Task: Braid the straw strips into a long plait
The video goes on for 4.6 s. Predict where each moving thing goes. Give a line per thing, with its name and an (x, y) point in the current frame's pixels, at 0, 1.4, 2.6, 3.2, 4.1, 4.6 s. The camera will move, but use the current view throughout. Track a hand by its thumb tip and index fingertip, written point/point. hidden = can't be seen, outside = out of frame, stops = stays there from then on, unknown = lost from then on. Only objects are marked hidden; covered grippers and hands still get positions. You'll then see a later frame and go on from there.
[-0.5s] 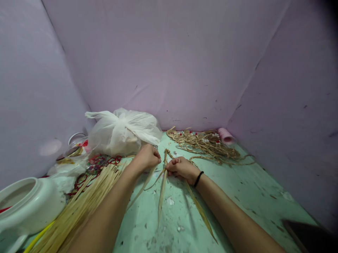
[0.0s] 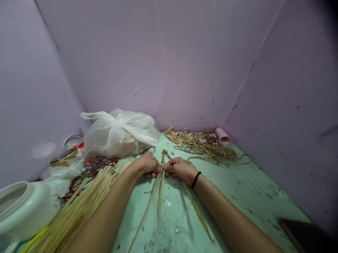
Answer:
pale straw strip: (146, 209) (187, 207) (192, 208) hidden hidden hidden
left hand: (161, 170)/(161, 173) (166, 169)/(164, 170) (166, 172)/(163, 174) (162, 172)/(161, 173) (165, 177)/(161, 175) (168, 175)/(160, 176)
right hand: (164, 169)/(166, 172) (165, 169)/(167, 172) (168, 175)/(168, 171) (164, 177)/(163, 178) (166, 175)/(166, 178) (166, 177)/(170, 181)

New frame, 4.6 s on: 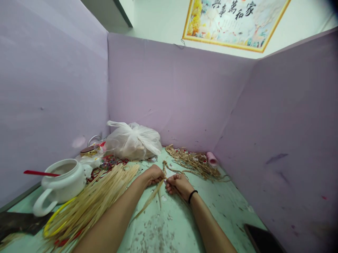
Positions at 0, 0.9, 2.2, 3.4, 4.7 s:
left hand: (167, 178)/(161, 177) (165, 178)/(162, 178) (166, 176)/(165, 180) (165, 178)/(163, 179) (169, 187)/(166, 183)

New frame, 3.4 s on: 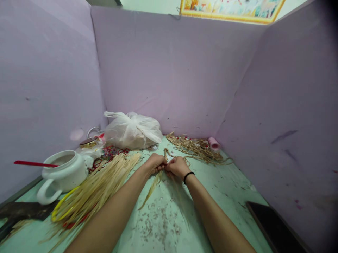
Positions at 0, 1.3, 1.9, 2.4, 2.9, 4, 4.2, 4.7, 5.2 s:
left hand: (166, 164)/(164, 165) (170, 172)/(168, 169) (166, 166)/(166, 166) (167, 166)/(166, 166) (167, 165)/(163, 165) (169, 171)/(167, 172) (163, 163)/(164, 165) unknown
right hand: (166, 170)/(168, 170) (168, 166)/(171, 165) (168, 166)/(168, 166) (170, 168)/(169, 171) (171, 160)/(171, 161) (168, 167)/(170, 168) (167, 167)/(169, 167) (169, 167)/(169, 169) (166, 172)/(166, 174)

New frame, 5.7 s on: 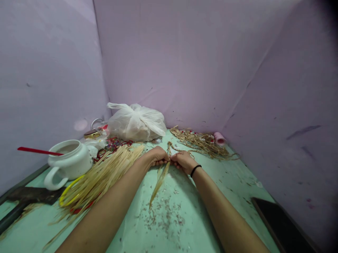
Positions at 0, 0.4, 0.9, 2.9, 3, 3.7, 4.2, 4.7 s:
pale straw strip: hidden hidden hidden hidden (157, 170) (160, 184) (159, 185) (161, 187)
left hand: (169, 161)/(166, 162) (159, 153)/(158, 156) (134, 148)/(132, 145) unknown

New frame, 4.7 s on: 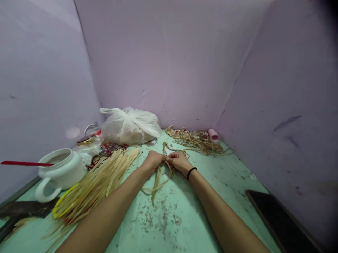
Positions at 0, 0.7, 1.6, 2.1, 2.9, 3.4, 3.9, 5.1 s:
pale straw strip: (157, 188) (155, 193) (152, 197) hidden hidden hidden hidden hidden
left hand: (166, 160)/(163, 160) (164, 161)/(159, 159) (161, 163)/(159, 163) (167, 169)/(166, 168) (163, 163)/(161, 162) (163, 162)/(159, 161) (162, 163)/(158, 161) (162, 164)/(164, 165)
right hand: (167, 160)/(166, 162) (165, 166)/(164, 170) (164, 163)/(165, 163) (165, 163)/(167, 164) (168, 163)/(169, 167) (164, 168)/(163, 171) (166, 160)/(165, 159) (164, 164)/(164, 165)

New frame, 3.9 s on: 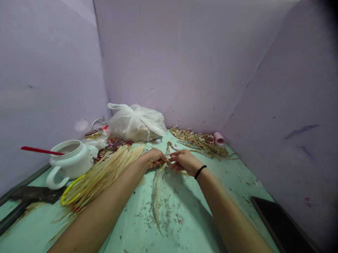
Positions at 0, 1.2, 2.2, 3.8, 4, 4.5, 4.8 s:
left hand: (167, 161)/(163, 160) (167, 163)/(169, 164) (168, 163)/(165, 163) unknown
right hand: (172, 159)/(171, 158) (169, 163)/(170, 164) (173, 157)/(172, 159) (170, 167)/(171, 167) (173, 166)/(173, 169) (169, 167)/(170, 170) (168, 165)/(167, 166)

